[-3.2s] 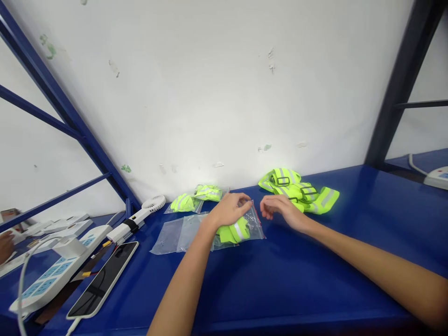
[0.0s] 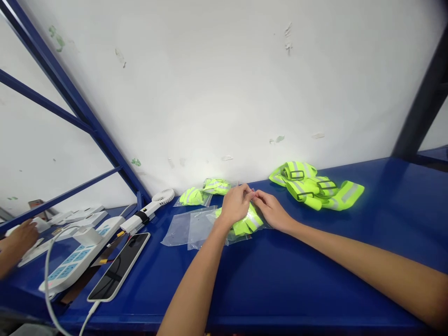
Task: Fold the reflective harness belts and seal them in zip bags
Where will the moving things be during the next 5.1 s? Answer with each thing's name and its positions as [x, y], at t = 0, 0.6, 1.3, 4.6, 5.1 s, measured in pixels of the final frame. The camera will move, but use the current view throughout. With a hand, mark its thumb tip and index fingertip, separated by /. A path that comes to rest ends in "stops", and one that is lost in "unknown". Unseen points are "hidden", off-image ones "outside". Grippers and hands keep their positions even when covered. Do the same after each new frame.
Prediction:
zip bag with folded reflective belt: [246, 219] [246, 217] [245, 217] [246, 184] [246, 184]
neon yellow reflective harness belt: [330, 193] [330, 193] [330, 193] [321, 244] [302, 241]
left hand: [254, 194]/[253, 197] [248, 190]/[247, 195] [245, 188]/[244, 193] [293, 251]/[298, 218] [284, 230]/[273, 197]
right hand: [254, 196]/[257, 205] [258, 207]/[264, 215] [258, 208]/[263, 214] unknown

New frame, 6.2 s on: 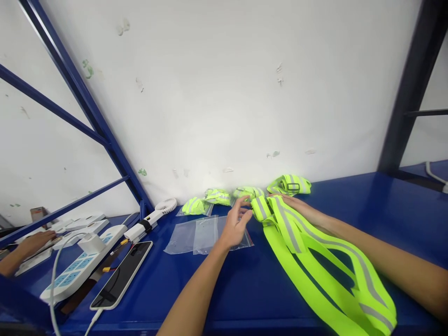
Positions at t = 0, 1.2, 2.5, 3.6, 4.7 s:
neon yellow reflective harness belt: [308, 254] [290, 258] [288, 263] [291, 262] [294, 265]
left hand: [253, 211]/[251, 198] [258, 215]/[257, 220] [254, 211]/[254, 208] [263, 215]/[267, 212] [264, 213]/[266, 207]
right hand: [278, 198]/[270, 196] [277, 195]/[273, 192] [280, 228]/[265, 208] [270, 215]/[267, 198] [279, 214]/[270, 200]

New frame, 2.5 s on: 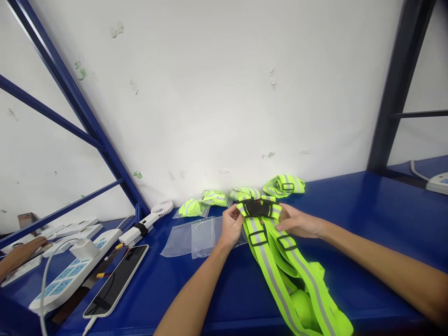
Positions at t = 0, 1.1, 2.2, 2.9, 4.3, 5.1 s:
neon yellow reflective harness belt: [283, 261] [286, 260] [290, 263] [288, 263] [285, 264] [276, 255]
left hand: [249, 211]/[250, 208] [259, 215]/[262, 212] [260, 213]/[262, 207] [267, 218]/[264, 208] [252, 205]/[264, 210] [258, 214]/[251, 202]
right hand: [276, 227]/[260, 208] [265, 215]/[263, 198] [275, 213]/[265, 200] [276, 217]/[264, 202] [267, 211]/[264, 206] [266, 216]/[261, 200]

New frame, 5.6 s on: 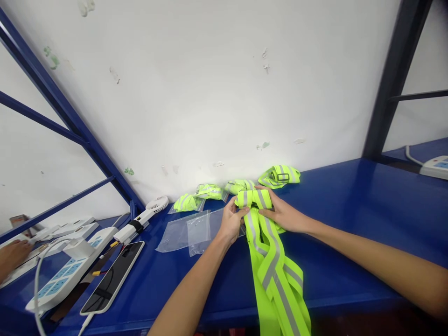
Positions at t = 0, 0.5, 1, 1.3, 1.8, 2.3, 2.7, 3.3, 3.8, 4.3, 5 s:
neon yellow reflective harness belt: [270, 247] [268, 250] [270, 245] [272, 244] [274, 246] [271, 251] [272, 249] [265, 224] [261, 226] [254, 222] [254, 217]
left hand: [253, 208]/[246, 197] [246, 209]/[244, 199] [254, 205]/[241, 189] [262, 210]/[255, 198] [265, 210]/[256, 197] [254, 207]/[245, 198] [251, 214]/[250, 203] [256, 206]/[250, 193] [268, 222]/[264, 206] [258, 214]/[261, 205] [251, 211]/[253, 201]
right hand: [261, 211]/[255, 186] [260, 202]/[253, 200] [265, 209]/[259, 184] [271, 205]/[259, 188] [271, 194]/[260, 184] [260, 207]/[253, 188] [262, 205]/[252, 195] [265, 200]/[262, 186] [262, 202]/[259, 184] [263, 210]/[258, 199] [267, 206]/[261, 179]

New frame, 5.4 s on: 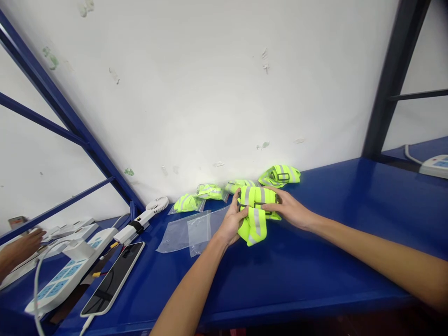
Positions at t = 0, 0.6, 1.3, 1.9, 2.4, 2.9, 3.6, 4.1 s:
neon yellow reflective harness belt: [255, 210] [256, 199] [258, 208] [270, 202] [267, 209] [265, 214] [265, 216] [265, 217]
clear zip bag: [207, 232] [207, 232] [207, 232] [217, 229] [225, 223] [226, 225] [226, 229] [234, 224]
left hand: [253, 208]/[242, 189] [255, 215]/[249, 192] [261, 222]/[249, 206] [249, 239]/[238, 203] [262, 233]/[248, 192] [272, 240]/[256, 194] [279, 237]/[263, 193] [277, 241]/[263, 193]
right hand: [263, 207]/[257, 190] [267, 207]/[255, 192] [261, 226]/[252, 199] [268, 194]/[267, 188] [264, 198]/[263, 192] [260, 207]/[260, 196] [257, 214]/[253, 196] [258, 215]/[251, 191]

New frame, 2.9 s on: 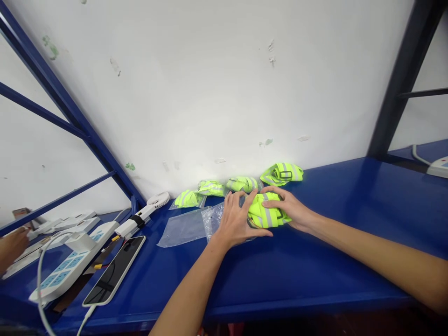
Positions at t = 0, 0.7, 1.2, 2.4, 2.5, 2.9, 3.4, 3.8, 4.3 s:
neon yellow reflective harness belt: [267, 211] [266, 213] [266, 215] [243, 210] [244, 211] [248, 213] [232, 241] stops
clear zip bag: [227, 221] [227, 225] [235, 221] [250, 211] [251, 212] [256, 212] [241, 233] stops
left hand: [273, 238]/[257, 191] [280, 235]/[265, 191] [278, 238]/[265, 190] [282, 231]/[269, 202] [282, 230]/[267, 198] [257, 206]/[253, 194] [249, 215]/[238, 213] [251, 203]/[250, 204] [248, 202]/[245, 209]
right hand: [262, 204]/[262, 193] [258, 211]/[255, 193] [260, 212]/[252, 188] [258, 218]/[257, 217] [258, 215]/[258, 215] [265, 196]/[262, 204] [251, 218]/[249, 220] [251, 221]/[253, 220] [254, 211]/[256, 221]

